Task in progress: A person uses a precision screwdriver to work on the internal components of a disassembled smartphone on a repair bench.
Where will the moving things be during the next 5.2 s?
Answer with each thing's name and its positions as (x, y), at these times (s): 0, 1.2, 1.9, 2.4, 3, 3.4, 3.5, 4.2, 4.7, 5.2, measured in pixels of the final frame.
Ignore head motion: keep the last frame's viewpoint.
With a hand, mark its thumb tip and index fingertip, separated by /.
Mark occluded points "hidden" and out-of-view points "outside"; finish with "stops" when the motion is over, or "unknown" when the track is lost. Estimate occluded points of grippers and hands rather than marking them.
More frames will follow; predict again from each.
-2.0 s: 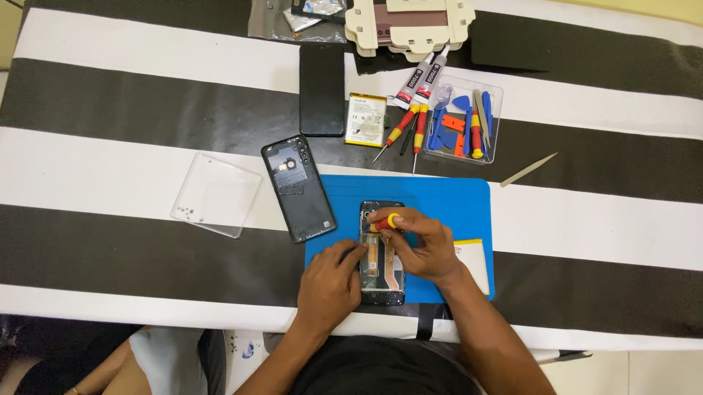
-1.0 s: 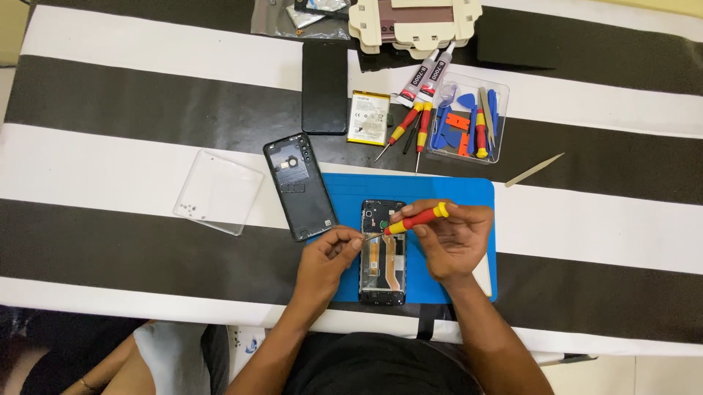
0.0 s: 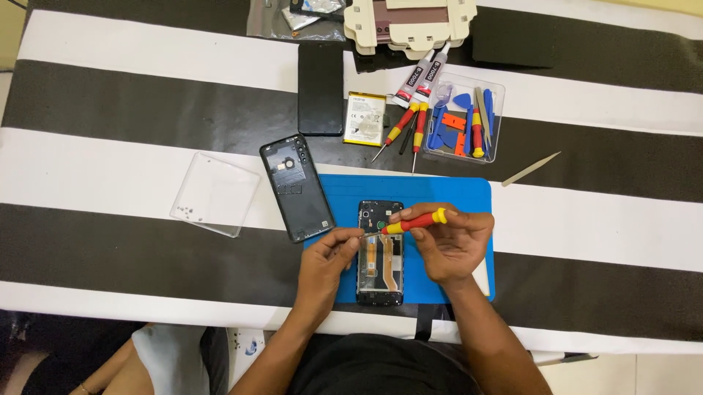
red and yellow precision screwdriver: (411, 224) (383, 219) (377, 227) (379, 231) (374, 227) (371, 223) (368, 226) (369, 225) (375, 225) (373, 230)
left hand: (356, 240)/(362, 234) (356, 267)/(364, 246) stops
right hand: (415, 229)/(449, 208) (385, 231)/(396, 212) (387, 237)/(385, 226) (375, 243)/(383, 234) (373, 238)/(381, 235) (366, 240)/(377, 231) (372, 232)/(372, 231) (372, 230)/(373, 230) (374, 228)/(380, 235) (374, 231)/(378, 237)

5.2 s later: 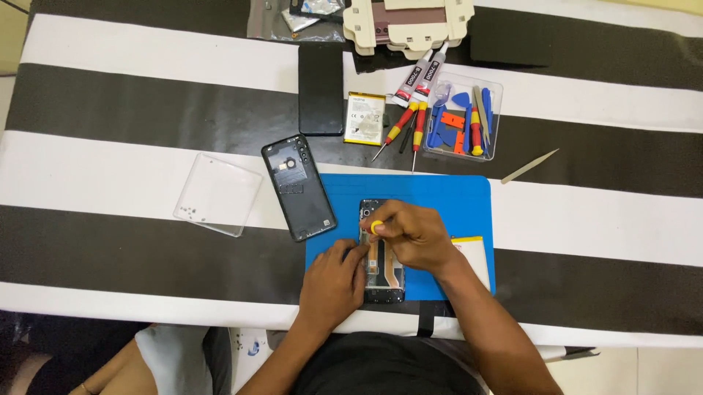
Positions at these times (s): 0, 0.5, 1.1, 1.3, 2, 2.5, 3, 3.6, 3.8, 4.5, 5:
red and yellow precision screwdriver: (375, 227) (375, 222) (368, 224) (373, 222) (438, 232) (452, 240) (447, 207) (457, 200) (462, 203) (465, 218) (458, 217)
opened smartphone with exposed internals: (382, 251) (382, 251) (382, 251) (382, 251) (382, 251) (373, 249) (373, 247) (373, 265) (376, 262) (370, 243) (368, 243)
left hand: (361, 262)/(368, 246) (361, 262)/(368, 246) (362, 262)/(367, 247) (363, 262)/(368, 246) (368, 262)/(367, 245) (353, 253)/(362, 236) (360, 246)/(353, 229) (354, 250)/(362, 227) (364, 254)/(368, 224) (358, 269)/(382, 229) (187, 222)/(185, 205)
right hand: (376, 229)/(380, 234) (376, 227)/(379, 231) (369, 225)/(371, 230) (368, 230)/(374, 230) (437, 241)/(450, 245) (441, 254)/(459, 237) (445, 217)/(458, 189) (458, 203)/(475, 174) (462, 205)/(481, 178) (465, 220)/(489, 196) (457, 219)/(476, 196)

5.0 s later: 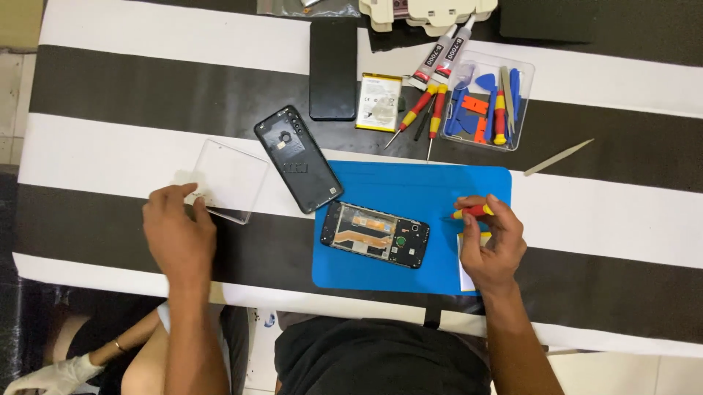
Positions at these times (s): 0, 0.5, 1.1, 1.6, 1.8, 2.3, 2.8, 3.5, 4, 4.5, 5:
red and yellow precision screwdriver: (471, 212) (476, 211) (492, 297) (479, 293) (480, 284) (469, 272) (463, 277) (457, 280) (490, 249) (457, 234) (448, 232)
left hand: (199, 204)/(197, 188) (209, 200)/(207, 208) (373, 255)/(375, 259) (393, 266)/(391, 282) (383, 262)/(389, 278) (379, 261)/(390, 275) (377, 261)/(391, 273) (381, 251)/(387, 264) (368, 239)/(376, 230) (380, 254)/(405, 250) (380, 257)/(403, 249)
right hand: (470, 213)/(492, 191) (475, 214)/(497, 192) (494, 303)/(561, 297) (474, 297)/(540, 287) (476, 287)/(535, 268) (467, 278)/(521, 255) (456, 284)/(509, 268) (442, 290)/(504, 279) (482, 257)/(537, 234) (451, 243)/(481, 218) (445, 239)/(469, 214)

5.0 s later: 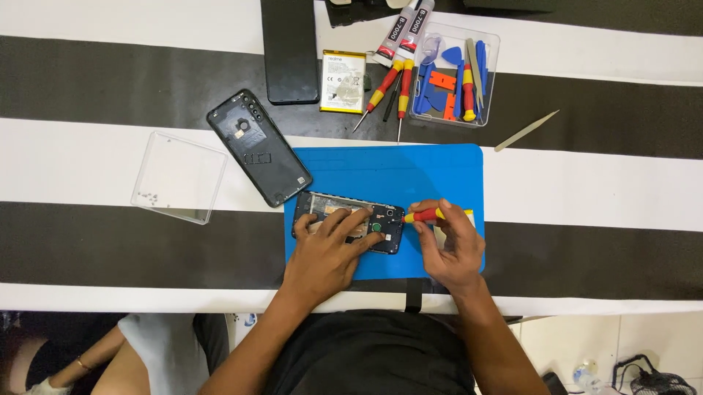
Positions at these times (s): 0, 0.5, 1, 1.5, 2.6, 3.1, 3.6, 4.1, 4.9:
red and yellow precision screwdriver: (424, 216) (418, 220) (405, 224) (412, 222) (410, 222) (406, 224) (403, 223) (404, 228) (410, 218)
left hand: (357, 247)/(381, 237) (356, 246)/(381, 235) (357, 246)/(381, 236) (357, 246)/(382, 235) (361, 241)/(379, 225) (367, 226)/(375, 205) (401, 227)/(397, 222) (404, 226)/(383, 237) (407, 220)/(404, 223)
right hand: (422, 223)/(445, 196) (417, 227)/(432, 204) (407, 229)/(402, 225) (408, 228)/(410, 217) (415, 229)/(394, 230) (415, 228)/(394, 235) (407, 225)/(395, 229) (403, 226)/(394, 233) (408, 216)/(403, 227)

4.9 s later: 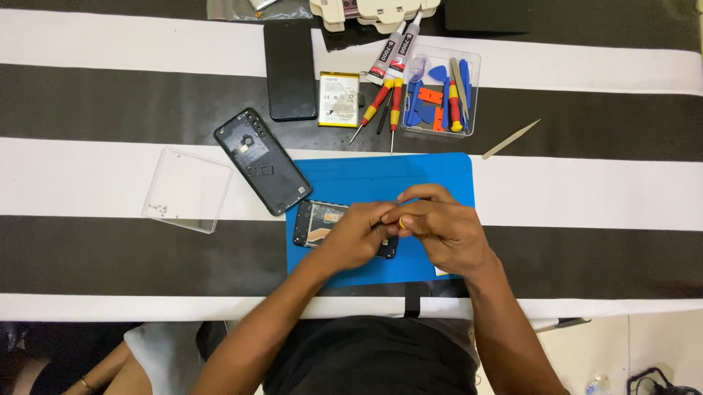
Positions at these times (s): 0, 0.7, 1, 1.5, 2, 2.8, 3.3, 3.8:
red and yellow precision screwdriver: (402, 222) (397, 225) (407, 221) (401, 223) (404, 221) (414, 226) (394, 214) (428, 215)
left hand: (401, 226)/(398, 228) (395, 218)/(391, 227) (398, 218)/(404, 228) (374, 217)/(394, 202) (348, 215)/(359, 206) (248, 199)/(260, 186) (172, 218)/(165, 228) (201, 218)/(205, 219)
right hand: (400, 220)/(396, 229) (397, 222)/(394, 232) (403, 218)/(403, 227) (396, 224)/(400, 231) (398, 222)/(404, 232) (423, 225)/(425, 229) (397, 217)/(412, 210) (432, 219)/(456, 217)

